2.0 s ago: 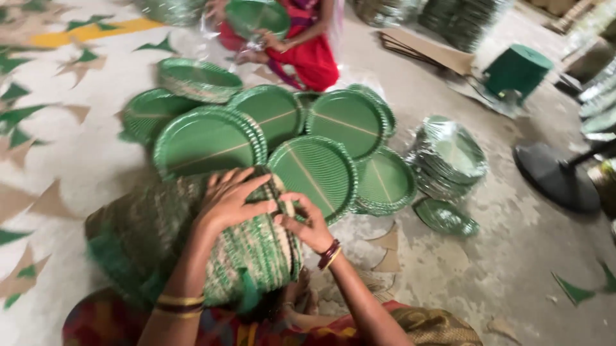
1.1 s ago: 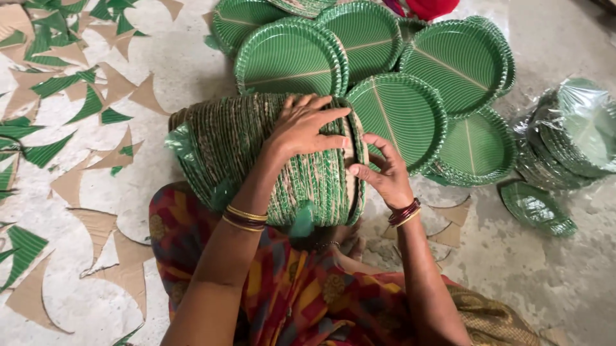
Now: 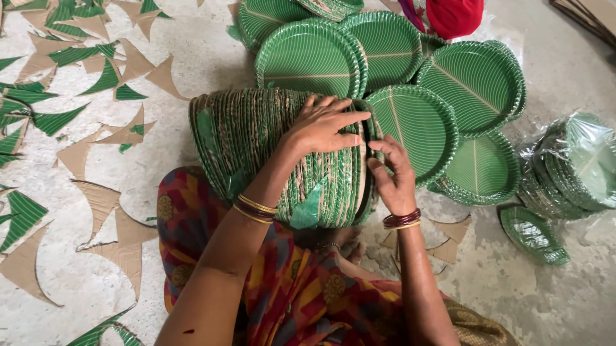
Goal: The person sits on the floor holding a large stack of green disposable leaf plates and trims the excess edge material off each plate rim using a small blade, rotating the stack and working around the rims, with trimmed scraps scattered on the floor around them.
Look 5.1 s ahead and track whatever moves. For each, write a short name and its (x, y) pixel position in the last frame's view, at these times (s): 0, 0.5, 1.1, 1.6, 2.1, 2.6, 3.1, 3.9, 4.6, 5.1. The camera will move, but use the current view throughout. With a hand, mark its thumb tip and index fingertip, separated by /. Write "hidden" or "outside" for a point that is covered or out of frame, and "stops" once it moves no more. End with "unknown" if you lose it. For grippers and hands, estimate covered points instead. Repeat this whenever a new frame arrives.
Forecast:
right hand: (373, 163)/(374, 143) (380, 162)/(379, 147) (388, 161)/(386, 146) (390, 157)/(393, 148) (383, 156)/(386, 150) (371, 159)/(380, 150) (357, 158)/(370, 148) (385, 157)/(387, 147) (377, 157)/(375, 151) (349, 163)/(361, 155)

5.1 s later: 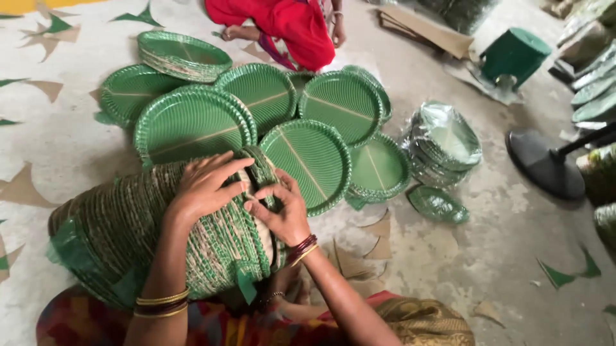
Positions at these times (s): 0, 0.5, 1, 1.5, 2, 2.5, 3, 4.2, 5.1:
large stack of green leaf plates: (162, 231) (164, 229) (173, 227) (175, 226) (169, 228) (172, 227) (173, 229) (179, 228) (211, 195)
small stack of green leaf plates: (268, 197) (274, 197) (273, 192) (271, 189) (270, 188) (275, 185) (270, 189) (280, 195) (390, 114)
left hand: (245, 185)/(249, 158) (246, 183)/(249, 157) (247, 180)/(250, 156) (249, 181)/(251, 157) (243, 178)/(254, 159) (243, 181)/(254, 158) (245, 177)/(252, 152) (247, 184)/(256, 152) (285, 175)/(284, 171)
right hand: (249, 208)/(257, 196) (277, 195)/(271, 185) (269, 196)/(266, 187) (263, 197)/(260, 189) (252, 201)/(261, 187) (260, 198)/(266, 185) (256, 202)/(259, 187) (271, 192)/(269, 180) (435, 145)/(441, 135)

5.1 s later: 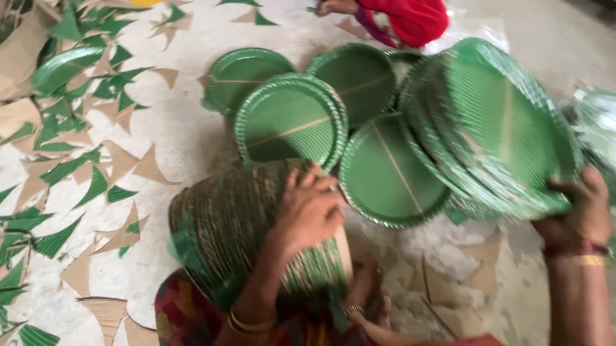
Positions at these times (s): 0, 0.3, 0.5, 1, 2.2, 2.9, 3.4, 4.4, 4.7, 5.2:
large stack of green leaf plates: (258, 231) (261, 212) (262, 205) (263, 186) (274, 272) (268, 264) (277, 266) (279, 260) stops
small stack of green leaf plates: (491, 130) outside outside (317, 50) (317, 50) hidden hidden hidden hidden hidden
left hand: (337, 213)/(338, 207) (359, 221)/(357, 214) unknown
right hand: (563, 178)/(576, 162) (413, 12)/outside outside (351, 68)/(345, 52) (372, 249)/(366, 226) (360, 229)/(365, 197) (370, 228)/(383, 187) (356, 239)/(375, 192) (374, 233)/(370, 216) (372, 235)/(368, 221)

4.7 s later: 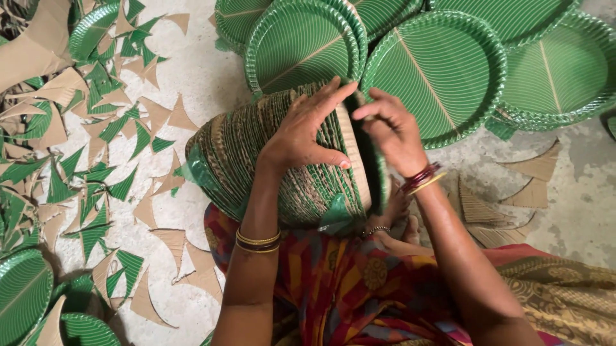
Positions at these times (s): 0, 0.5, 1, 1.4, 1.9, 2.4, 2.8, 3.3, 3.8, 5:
left hand: (348, 170)/(351, 82) (349, 167)/(352, 85) (349, 169)/(351, 81) (356, 164)/(350, 79) (319, 123)/(341, 77) (321, 128)/(346, 78) (321, 129)/(343, 77) (322, 129)/(341, 73) (323, 130)/(344, 77) (327, 126)/(346, 74)
right hand: (366, 127)/(360, 111) (363, 128)/(356, 115) (363, 122)/(361, 109) (352, 124)/(352, 112) (344, 127)/(348, 116) (338, 135)/(344, 119) (359, 128)/(360, 110) (343, 130)/(352, 121) (353, 132)/(354, 120) (337, 135)/(349, 120)

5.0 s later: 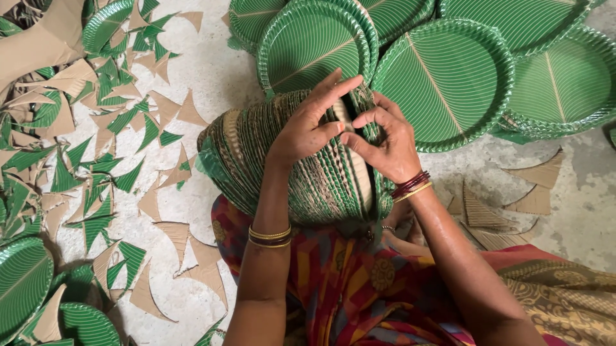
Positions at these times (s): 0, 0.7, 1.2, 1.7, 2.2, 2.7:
left hand: (337, 129)/(357, 79) (339, 124)/(352, 75) (327, 123)/(347, 72) (325, 123)/(336, 68) (326, 116)/(332, 69) (318, 101)/(321, 71)
right hand: (346, 138)/(358, 123) (366, 138)/(365, 120) (358, 140)/(364, 122) (345, 142)/(351, 127) (342, 143)/(348, 126) (332, 150)/(344, 130)

